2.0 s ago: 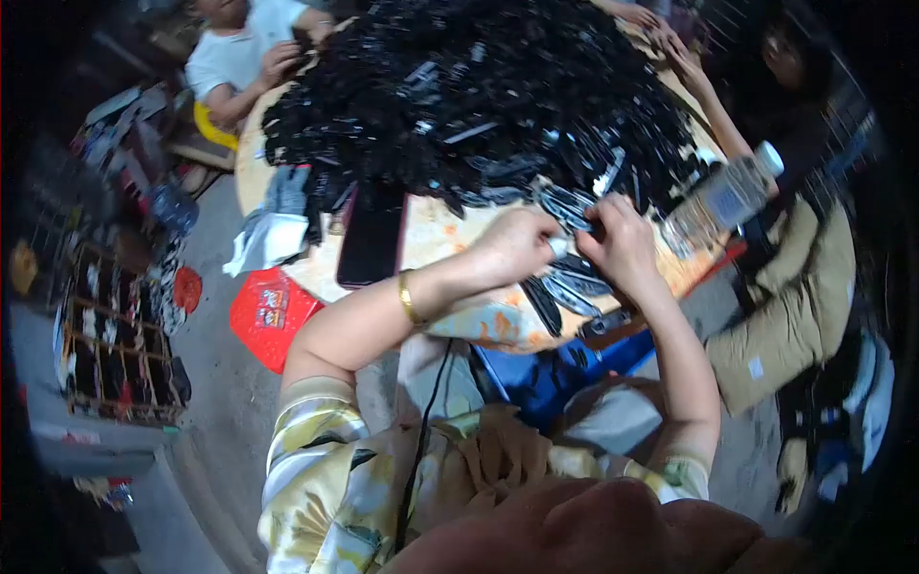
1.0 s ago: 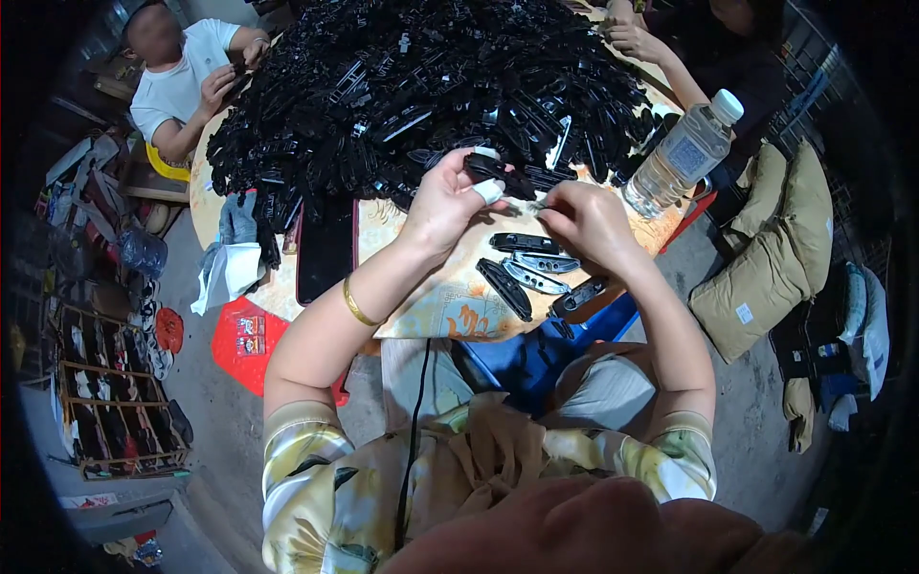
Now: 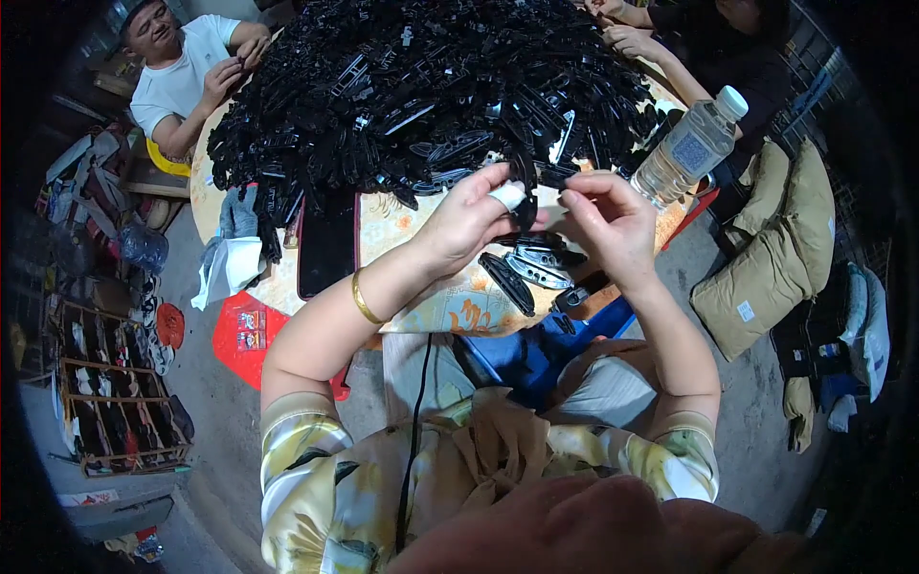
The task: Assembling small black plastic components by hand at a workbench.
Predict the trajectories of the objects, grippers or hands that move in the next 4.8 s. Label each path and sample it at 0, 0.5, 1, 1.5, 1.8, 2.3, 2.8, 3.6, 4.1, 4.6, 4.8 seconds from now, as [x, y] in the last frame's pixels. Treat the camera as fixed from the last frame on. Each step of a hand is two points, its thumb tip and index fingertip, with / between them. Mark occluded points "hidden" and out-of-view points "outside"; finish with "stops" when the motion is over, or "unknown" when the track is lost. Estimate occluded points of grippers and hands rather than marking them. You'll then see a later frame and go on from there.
black oval plastic shell: [507, 283] [507, 283] [507, 283] [507, 283] [507, 283] [512, 305] stops
black oval plastic shell: [524, 194] [514, 224] [521, 224] [531, 217] [532, 207] [530, 251] [518, 245] stops
black oval plastic shell: hidden hidden hidden hidden hidden hidden [511, 179] [504, 182] [529, 187] [525, 198] [523, 197]
left hand: [519, 185]/[533, 173] [521, 195]/[535, 207] [519, 197]/[539, 206] [519, 233]/[535, 200] [515, 227]/[530, 198] [529, 235]/[526, 222] [517, 183]/[522, 176] [480, 160]/[492, 155] [512, 194]/[515, 166] [524, 214]/[529, 188] [524, 214]/[530, 187]
right hand: [565, 200]/[566, 188] [556, 232]/[545, 218] [563, 235]/[554, 214] [546, 234]/[552, 198] [549, 202]/[551, 179] [537, 146]/[536, 125] [528, 204]/[536, 189] [586, 224]/[587, 210] [589, 203]/[596, 199] [554, 218]/[550, 203] [553, 218]/[547, 205]

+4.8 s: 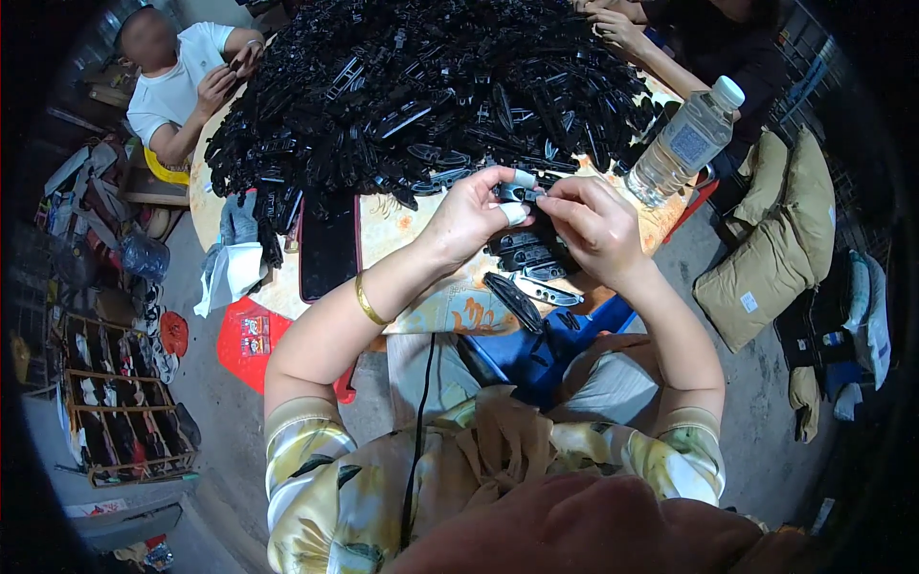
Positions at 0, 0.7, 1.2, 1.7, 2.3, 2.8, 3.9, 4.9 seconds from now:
black oval plastic shell: [523, 194] [530, 205] [529, 227] [535, 245] stops
black oval plastic shell: hidden hidden hidden [541, 176] [475, 149] [487, 177] [508, 181] [511, 181]
left hand: [524, 211]/[529, 184] [532, 215]/[537, 187] [519, 235]/[524, 217] [519, 193]/[514, 194] [468, 153]/[474, 132] [496, 185]/[494, 163] [519, 195]/[520, 168] [522, 191]/[523, 163]
right hand: [553, 214]/[547, 201] [539, 226]/[541, 197] [556, 223]/[556, 207] [569, 190]/[575, 182] [512, 197]/[502, 176] [540, 197]/[540, 187] [547, 197]/[538, 185] [544, 203]/[536, 188]

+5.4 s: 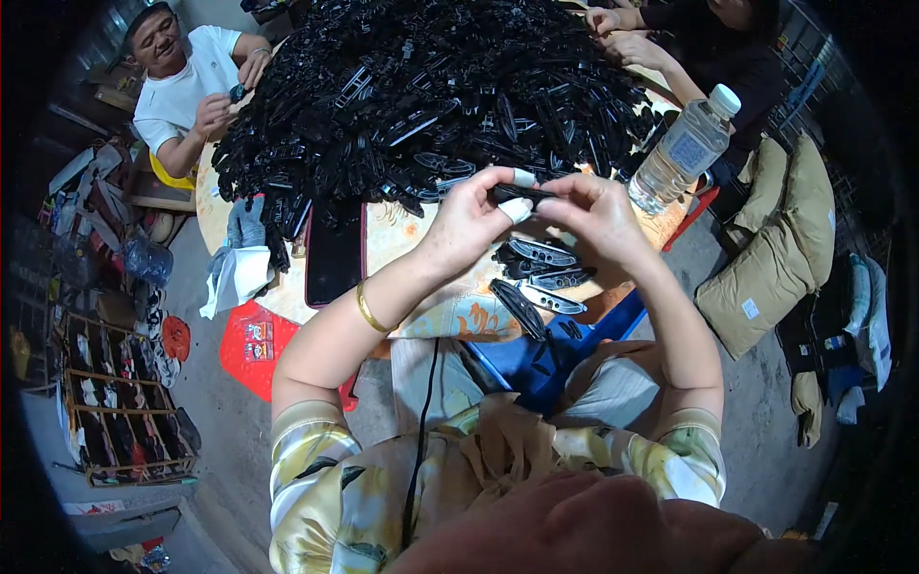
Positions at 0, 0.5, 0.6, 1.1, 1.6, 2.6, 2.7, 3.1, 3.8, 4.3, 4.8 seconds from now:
black oval plastic shell: [523, 195] [518, 241] [518, 241] [518, 241] [518, 241] [518, 241] [518, 241] [518, 241] hidden hidden hidden
black oval plastic shell: hidden [551, 188] [528, 183] [500, 182] [504, 201] [513, 199] [513, 199] [518, 185] [513, 220] [525, 212] [528, 229]
left hand: [527, 209]/[531, 186] [524, 206]/[519, 187] [522, 201]/[519, 183] [504, 195]/[499, 167] [510, 217]/[513, 191] [513, 218]/[518, 189] [513, 216]/[518, 188] [521, 199]/[523, 177] [519, 202]/[531, 204] [515, 226]/[526, 197] [483, 209]/[484, 183]
right hand: [545, 206]/[543, 187] [561, 209]/[569, 188] [544, 205]/[548, 179] [548, 189]/[545, 178] [552, 199]/[548, 184] [543, 213]/[540, 202] [544, 217]/[539, 205] [556, 202]/[554, 194] [552, 230]/[539, 214] [543, 227]/[545, 194] [550, 233]/[544, 216]

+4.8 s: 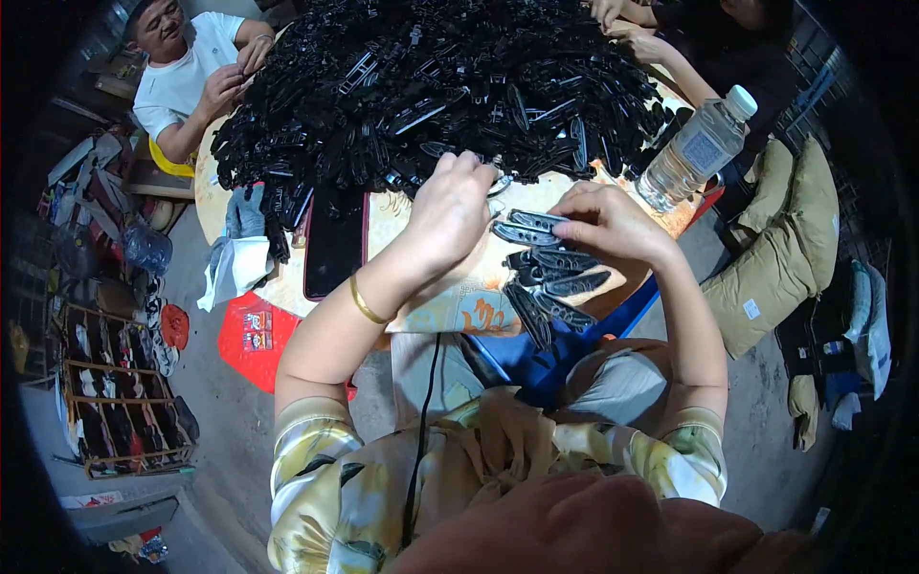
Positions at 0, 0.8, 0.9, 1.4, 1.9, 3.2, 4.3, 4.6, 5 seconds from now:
black oval plastic shell: hidden [516, 179] [522, 185] [526, 181] [532, 193] [543, 242] stops
black oval plastic shell: hidden hidden hidden hidden hidden [455, 131] [531, 189] [529, 188] [534, 197]
left hand: [491, 201]/[492, 173] [523, 189]/[520, 158] [527, 195]/[527, 167] [527, 196]/[529, 166] [532, 205]/[536, 172] [467, 133]/[465, 116] [528, 202]/[532, 174] [533, 196]/[534, 169] [534, 210]/[537, 178]
right hand: [559, 227]/[553, 209] [557, 199]/[559, 181] [559, 192]/[569, 173] [563, 204]/[559, 191] [543, 215]/[545, 186] [494, 181]/[503, 159] [561, 202]/[558, 189] [560, 208]/[555, 194] [547, 215]/[552, 198]

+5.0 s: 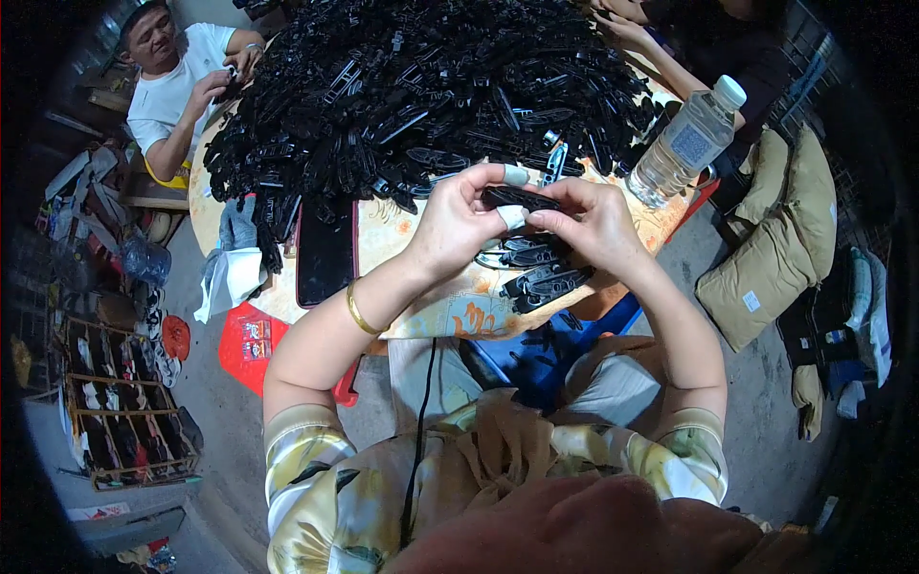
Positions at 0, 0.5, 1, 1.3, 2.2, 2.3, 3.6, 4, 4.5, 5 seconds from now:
black oval plastic shell: [520, 199] [509, 249] [503, 245] [503, 245] [503, 245] [503, 245] [506, 260] [493, 266] stops
black oval plastic shell: hidden [536, 183] [452, 148] [457, 149] [513, 192] [511, 190] [533, 240] [521, 242] stops
black oval plastic shell: hidden hidden hidden hidden hidden [549, 164] [546, 165] [511, 181] stops
left hand: [520, 212]/[522, 179] [515, 222]/[513, 206] [458, 153]/[451, 136] [460, 154]/[452, 135] [513, 204]/[517, 178] [513, 203]/[517, 176] [521, 232]/[522, 217] [517, 190]/[521, 168] stops
right hand: [534, 216]/[539, 198] [557, 192]/[552, 171] [497, 174]/[499, 150] [505, 183]/[502, 167] [544, 206]/[541, 192] [544, 210]/[539, 195] [568, 176]/[565, 155] [537, 182]/[529, 187] [549, 184]/[552, 175] [543, 198]/[545, 186]

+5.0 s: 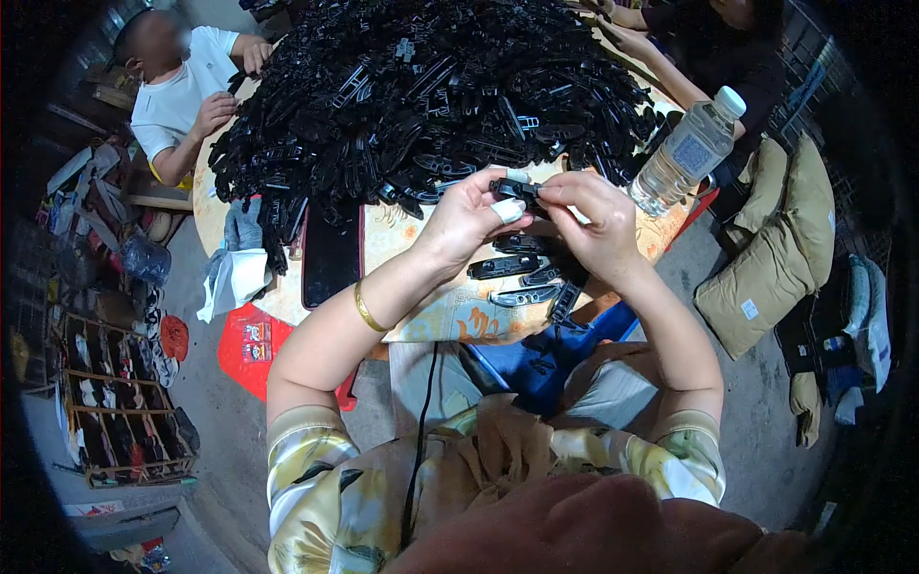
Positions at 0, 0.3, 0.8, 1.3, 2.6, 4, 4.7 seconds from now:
black oval plastic shell: [517, 191] [517, 191] [519, 201] [528, 234] [518, 241] stops
black oval plastic shell: hidden hidden hidden hidden [522, 198] [524, 221] [522, 227]
black oval plastic shell: hidden hidden hidden hidden [506, 120] [512, 119] [498, 191]
left hand: [519, 204]/[524, 178] [520, 203]/[525, 177] [527, 212]/[527, 181] [506, 234]/[519, 218] [517, 207]/[520, 179] [516, 233]/[520, 213] [511, 187]/[510, 178]
right hand: [548, 205]/[549, 193] [553, 213]/[546, 201] [535, 224]/[538, 205] [568, 148]/[558, 118] [548, 196]/[547, 180] [520, 141]/[533, 112] [519, 141]/[528, 134]

